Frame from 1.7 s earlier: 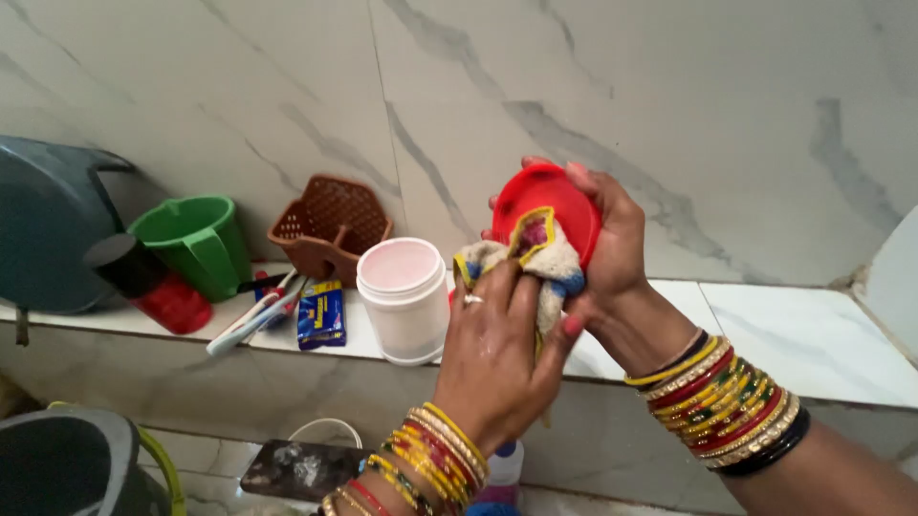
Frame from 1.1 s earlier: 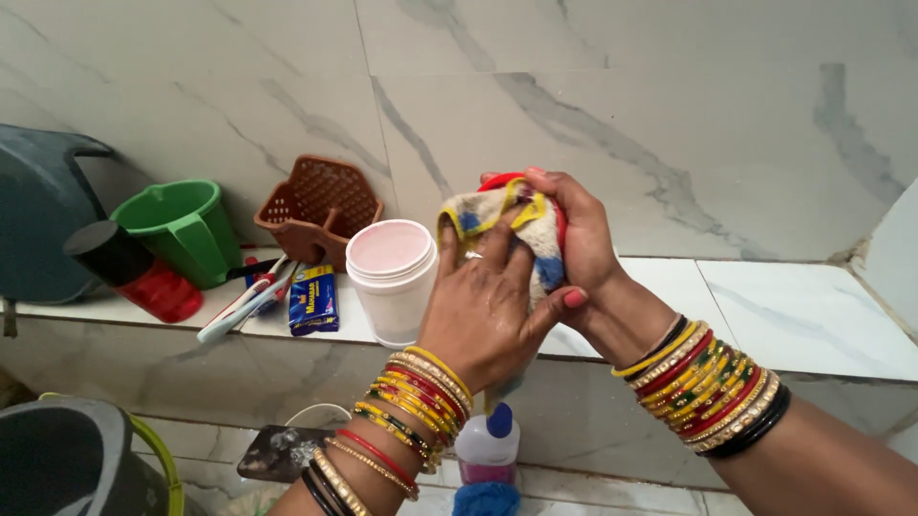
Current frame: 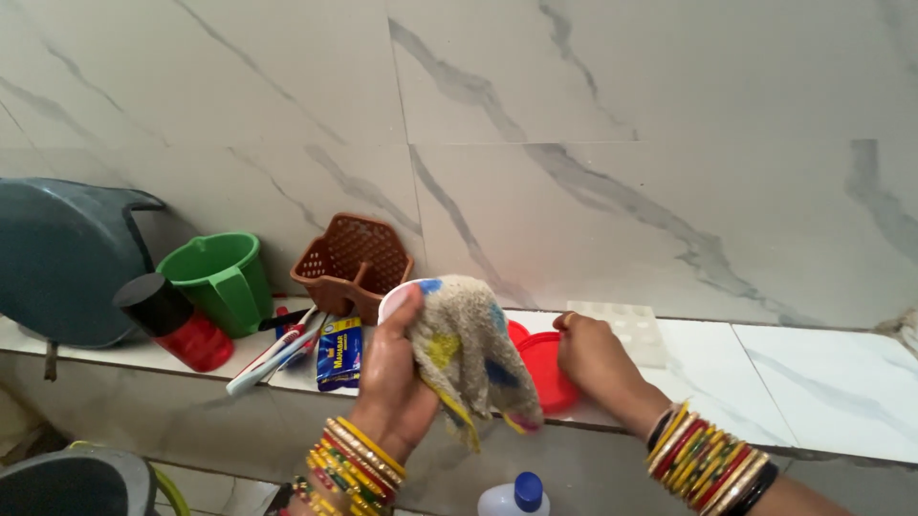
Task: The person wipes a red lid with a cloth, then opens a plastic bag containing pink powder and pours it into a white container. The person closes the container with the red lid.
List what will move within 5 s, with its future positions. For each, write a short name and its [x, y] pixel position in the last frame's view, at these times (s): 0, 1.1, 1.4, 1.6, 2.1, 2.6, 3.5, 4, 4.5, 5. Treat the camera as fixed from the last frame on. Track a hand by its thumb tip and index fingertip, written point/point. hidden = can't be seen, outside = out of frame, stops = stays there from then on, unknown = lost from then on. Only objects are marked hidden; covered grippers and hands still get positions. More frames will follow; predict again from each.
large red lid: [546, 371] [546, 418] stops
small red lid: [515, 333] [524, 347] [526, 351] [530, 338] [528, 322] [527, 305] [517, 305] [500, 318] [519, 293] [541, 283]
beige cloth with yellow and blue pattern: [470, 351] [491, 279] [490, 264] [487, 366] [512, 312] [540, 308] [542, 331] [525, 311] [537, 276] [562, 341]
left hand: [413, 288]/[449, 285] [514, 310]/[510, 262] [491, 280]/[473, 250] [482, 270]/[501, 293] [563, 317]/[558, 298] [561, 331]/[532, 327] [560, 308]/[559, 341] [531, 307]/[541, 300] [546, 292]/[577, 305] [537, 305]/[572, 322]
right hand: [570, 335]/[558, 325] [544, 247]/[499, 258] [524, 273]/[497, 321] [515, 255]/[528, 305] [559, 235]/[511, 268] [576, 218]/[520, 233] [576, 237]/[532, 222] [524, 265]/[515, 229] [567, 249]/[539, 228] [563, 255]/[546, 219]

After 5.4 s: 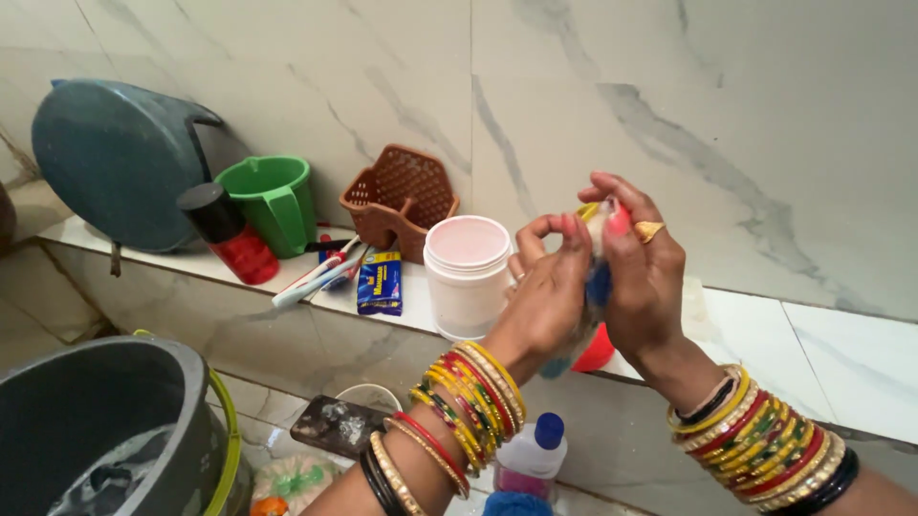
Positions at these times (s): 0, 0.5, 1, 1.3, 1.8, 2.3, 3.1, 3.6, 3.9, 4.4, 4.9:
small red lid: [625, 221] [629, 249] [513, 237] [513, 277] [509, 249] [532, 244] [574, 233] [572, 272] [588, 225] [560, 265] [570, 232]
beige cloth with yellow and blue pattern: [591, 280] [592, 311] [569, 251] [490, 294] [544, 239] [559, 236] [538, 331] [504, 334] [583, 352] [481, 340] [512, 305]
left hand: [581, 235]/[603, 275] [579, 272]/[584, 285] [569, 260]/[566, 231] [470, 210]/[477, 203] [514, 265]/[548, 226] [546, 273]/[560, 240] [502, 224]/[536, 226] [520, 231]/[545, 238] [534, 240]/[561, 246] [503, 248]/[524, 266] [505, 237]/[505, 241]
right hand: [620, 222]/[598, 183] [662, 193]/[608, 197] [556, 264]/[537, 238] [518, 312]/[505, 258] [517, 291]/[506, 264] [536, 283]/[531, 255] [604, 209]/[594, 211] [559, 256]/[551, 249] [610, 188]/[585, 192] [563, 237]/[540, 242] [612, 216]/[581, 215]

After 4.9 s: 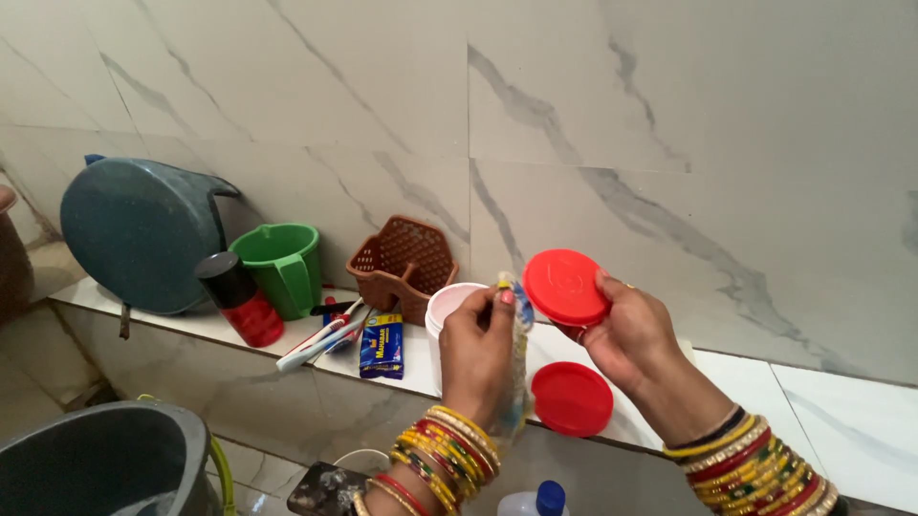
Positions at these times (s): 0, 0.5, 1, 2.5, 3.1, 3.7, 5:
small red lid: [568, 288] [561, 332] [538, 326] hidden [547, 342] stops
beige cloth with yellow and blue pattern: [515, 358] [541, 281] [376, 295] [416, 401] [368, 436] hidden hidden
white plastic container: [448, 322] [448, 322] [448, 322] [473, 311] [476, 337] stops
left hand: [507, 294]/[508, 296] [548, 307]/[537, 265] [338, 220]/[363, 236] [416, 338]/[431, 349] [395, 400]/[387, 382] outside [324, 512]/[314, 500]
right hand: [608, 274]/[580, 271] [570, 319]/[544, 311] [553, 340]/[536, 328] [463, 324]/[534, 269] [365, 441]/[373, 361] outside/[315, 513] outside

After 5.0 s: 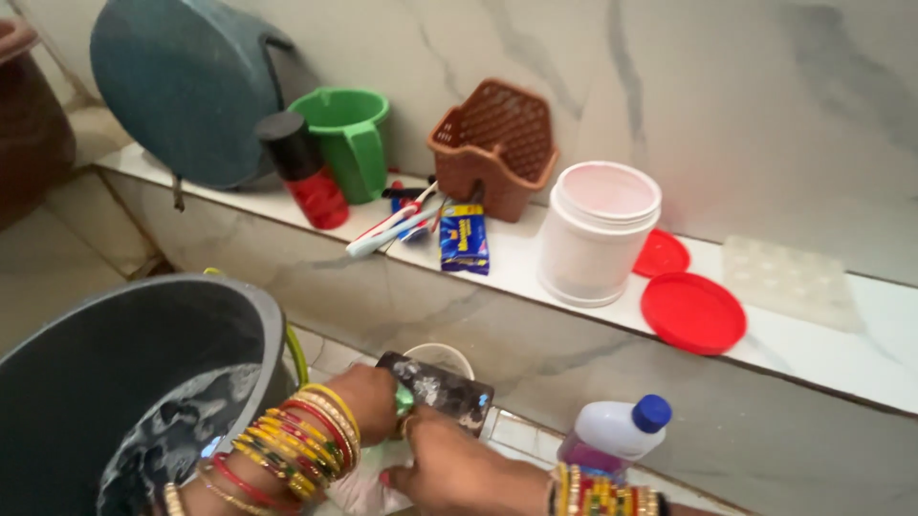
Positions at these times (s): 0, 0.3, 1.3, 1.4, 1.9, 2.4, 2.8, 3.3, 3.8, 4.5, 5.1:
plastic bag of pink powder: [376, 466] [512, 386] [787, 316] [787, 320] [798, 327] [771, 327] [775, 331] [769, 335] [758, 331] [757, 334] [750, 333]
left hand: [393, 418]/[379, 405] [513, 302]/[491, 315] [718, 223]/[718, 208] [713, 227]/[705, 222] [741, 316]/[732, 273] [720, 271]/[711, 258] [736, 275]/[735, 268] [712, 276]/[710, 265] [695, 272]/[688, 251] [690, 283]/[669, 284] [687, 271]/[663, 261]
right hand: [391, 478]/[398, 431] [504, 371]/[520, 345] [776, 234]/[762, 244] [792, 223]/[775, 236] [785, 281]/[779, 287] [713, 289]/[716, 291] [724, 292]/[725, 289] [713, 296]/[725, 286] [715, 286]/[723, 282] [715, 295]/[720, 284] [705, 301]/[711, 280]

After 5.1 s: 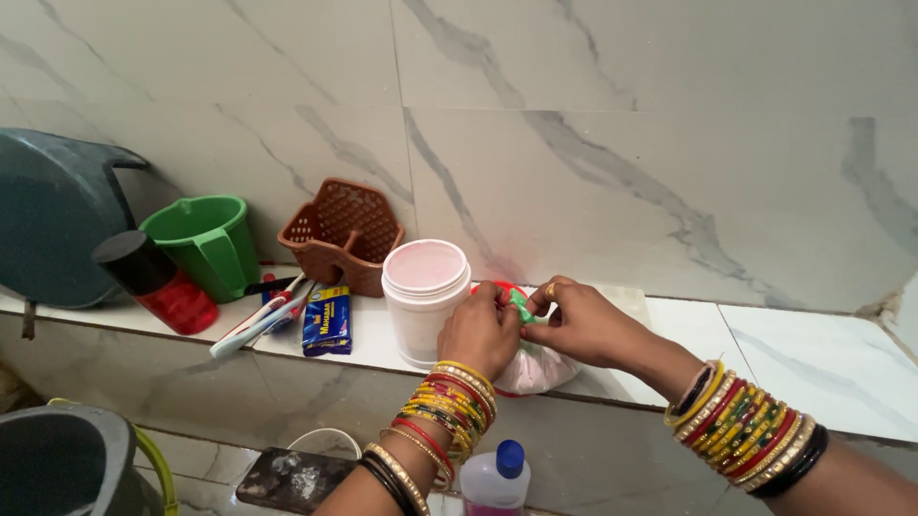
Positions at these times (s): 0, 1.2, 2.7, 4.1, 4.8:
left hand: [513, 309]/[499, 303] [530, 332]/[522, 303] [506, 321]/[510, 315] [523, 315]/[518, 309] [520, 310]/[514, 300]
right hand: [529, 333]/[537, 314] [550, 301]/[536, 283] [537, 333]/[532, 317] [555, 318]/[553, 297] [546, 315]/[539, 295]

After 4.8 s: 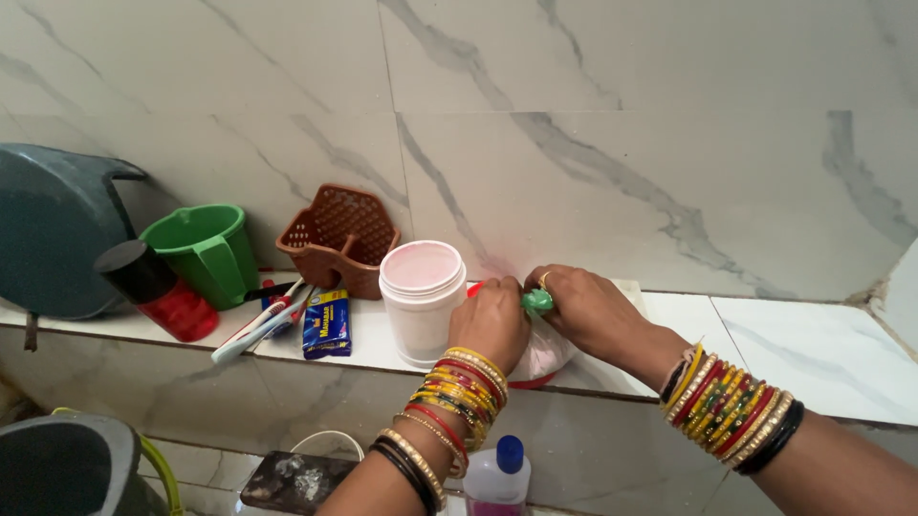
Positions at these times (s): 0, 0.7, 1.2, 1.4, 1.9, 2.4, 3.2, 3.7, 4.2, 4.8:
plastic bag of pink powder: [542, 347] [542, 342] [543, 330] [543, 327] [533, 336] [540, 333] [538, 320] [537, 320] [539, 325] [553, 297]
left hand: [516, 306]/[510, 297] [519, 298]/[509, 287] [513, 292]/[502, 290] [513, 291]/[504, 282] [508, 263]/[501, 270] [522, 247]/[519, 244] [513, 238]/[508, 234] [506, 245]/[497, 235] [519, 235]/[508, 213] [553, 263]/[528, 272]
right hand: [540, 310]/[533, 291] [540, 303]/[536, 287] [557, 262]/[559, 253] [561, 260]/[563, 253] [555, 254]/[567, 258] [569, 216]/[562, 207] [553, 214]/[550, 191] [531, 252]/[527, 211] [527, 269]/[509, 217] [568, 195]/[547, 158]

